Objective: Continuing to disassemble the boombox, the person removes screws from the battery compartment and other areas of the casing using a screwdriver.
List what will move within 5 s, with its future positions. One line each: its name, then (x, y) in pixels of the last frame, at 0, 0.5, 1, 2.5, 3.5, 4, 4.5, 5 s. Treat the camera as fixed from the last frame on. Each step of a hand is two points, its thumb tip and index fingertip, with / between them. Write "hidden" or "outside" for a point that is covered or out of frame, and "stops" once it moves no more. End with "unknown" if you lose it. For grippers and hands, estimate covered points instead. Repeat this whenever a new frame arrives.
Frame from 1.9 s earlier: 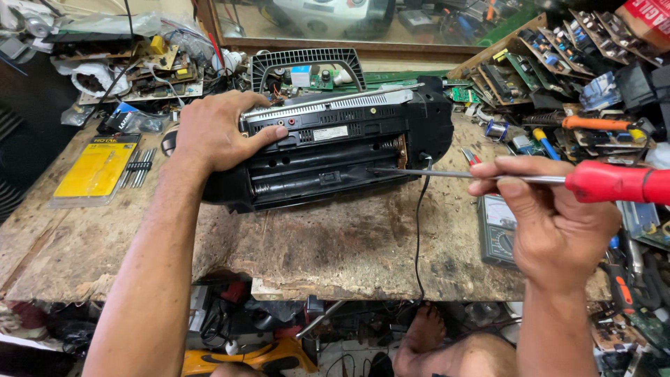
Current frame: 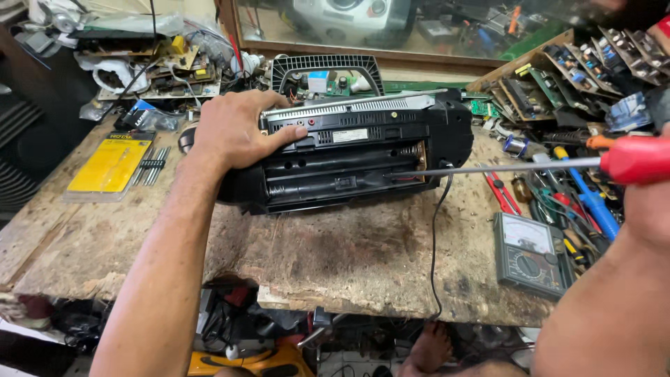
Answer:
long red-handled screwdriver: hidden hidden (569, 130) (603, 171) (522, 187) (457, 247) stops
left hand: (301, 130)/(287, 109) (304, 128)/(289, 107) (306, 128)/(290, 106) (309, 129)/(293, 105) (314, 129)/(295, 104) (309, 141)/(294, 117) stops

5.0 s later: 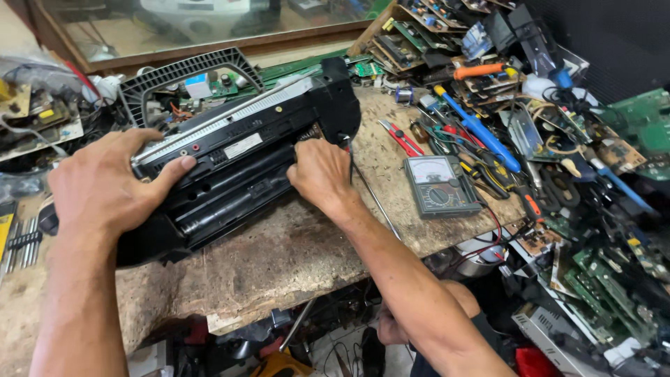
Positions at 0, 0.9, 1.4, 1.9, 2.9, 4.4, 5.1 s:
black boombox: (228, 168) (222, 159) (223, 166) (233, 165) (224, 158) (217, 156) (226, 169)
long red-handled screwdriver: (372, 196) (372, 196) (372, 196) (391, 221) (222, 177) (127, 235) (389, 131)
left hand: (192, 156)/(162, 137) (180, 149)/(157, 133) (187, 156)/(154, 133) (191, 161)/(165, 139) (192, 151)/(161, 132) (186, 145)/(152, 129) (184, 169)/(159, 141)
right hand: (301, 165)/(308, 165) (359, 143)/(356, 146) (366, 111)/(361, 113) (368, 189)/(371, 183) (192, 186)/(197, 181) (237, 176)/(242, 166) (397, 140)/(393, 147)

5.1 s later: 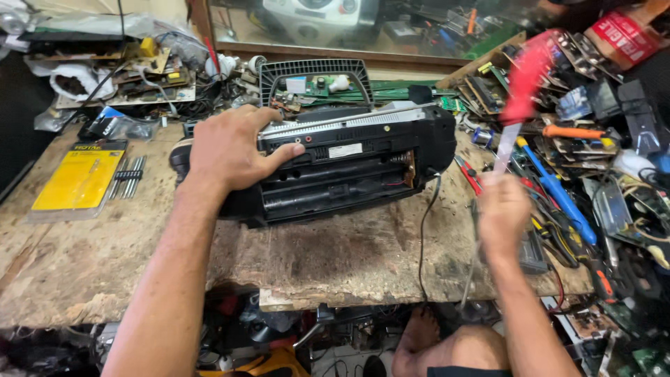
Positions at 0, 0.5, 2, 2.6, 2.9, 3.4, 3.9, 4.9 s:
black boombox: (329, 161) (336, 169) (337, 172) (338, 173) (336, 177) (334, 173) (335, 168) (332, 167)
long red-handled screwdriver: (499, 168) (444, 247) stops
small black plastic cover: (363, 187) (363, 187) (377, 196) (384, 200) (386, 201) (383, 198) (422, 227) (445, 226)
left hand: (297, 152)/(279, 122) (302, 162)/(284, 132) (307, 168)/(287, 136) (309, 169)/(287, 137) (305, 171)/(286, 139) (307, 167)/(286, 135) (306, 163)/(286, 132) (297, 154)/(282, 128)
right hand: (489, 178)/(482, 183) (429, 214)/(428, 208) (388, 215)/(389, 186) (390, 208)/(387, 193) (396, 211)/(390, 199) (389, 198)/(385, 196) (440, 226)/(432, 229) (445, 241)/(452, 238)

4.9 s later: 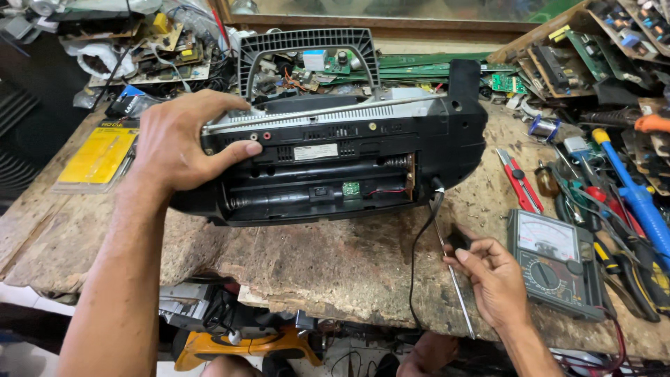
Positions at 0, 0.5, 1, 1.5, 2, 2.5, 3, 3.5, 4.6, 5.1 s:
black boombox: (306, 159) (309, 161) (304, 164) (310, 164) (315, 143) (308, 173) (309, 165) (313, 141) (308, 159) (307, 162)
small black plastic cover: (459, 240) (461, 243) (455, 244) (468, 243) (466, 250) (474, 247) (473, 240) (458, 247) (365, 193) (360, 193)
left hand: (256, 143)/(248, 110) (257, 150)/(248, 114) (255, 149)/(247, 111) (261, 150)/(251, 113) (267, 121)/(258, 92) (282, 178)/(257, 132) (272, 156)/(256, 118) (263, 121)/(255, 93) (262, 147)/(252, 110) (264, 149)/(250, 110)
right hand: (460, 256)/(469, 254) (454, 264)/(470, 239) (449, 261)/(465, 231) (469, 253)/(469, 244) (477, 253)/(479, 237) (485, 249)/(485, 238) (480, 247)/(488, 242) (468, 256)/(473, 244) (372, 186)/(375, 189) (382, 182)/(379, 191)

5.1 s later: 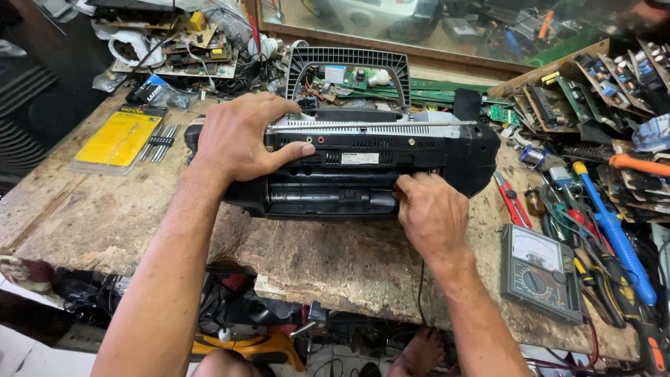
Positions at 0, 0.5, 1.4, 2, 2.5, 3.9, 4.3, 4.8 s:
small black plastic cover: (383, 197) (390, 197) (389, 202) (419, 182) (414, 191) (403, 190) (395, 192) (392, 191)
left hand: (310, 148)/(298, 112) (311, 147)/(299, 112) (311, 146)/(298, 111) (312, 147)/(299, 111) (312, 150)/(299, 112) (327, 145)/(302, 111) stops
right hand: (404, 189)/(401, 196) (407, 186)/(404, 196) (408, 196)/(402, 191) (437, 178)/(433, 176) (432, 187)/(427, 185) (418, 185)/(416, 178) (413, 183)/(409, 182) (409, 183)/(408, 184)

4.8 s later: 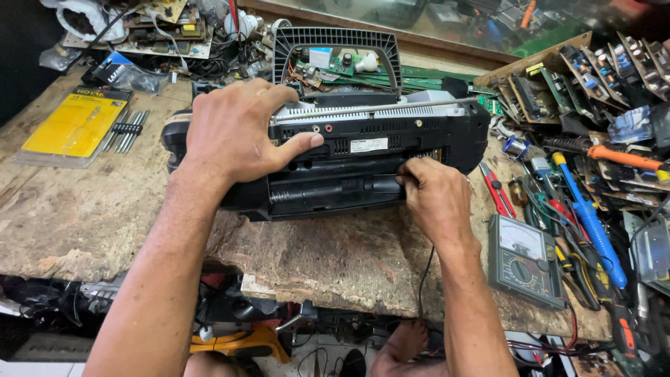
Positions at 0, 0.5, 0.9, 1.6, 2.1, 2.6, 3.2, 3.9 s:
left hand: (320, 138)/(292, 100) (319, 141)/(291, 104) (314, 143)/(295, 104) (312, 146)/(295, 107) (309, 150)/(297, 107) (313, 143)/(290, 101) (310, 128)/(289, 94) (310, 133)/(288, 93)
right hand: (403, 176)/(402, 177) (392, 176)/(410, 186) (405, 178)/(402, 176) (380, 215)/(370, 197) (390, 229)/(398, 189) (527, 196)/(514, 189) (470, 194)/(463, 193) (523, 236)/(512, 230)

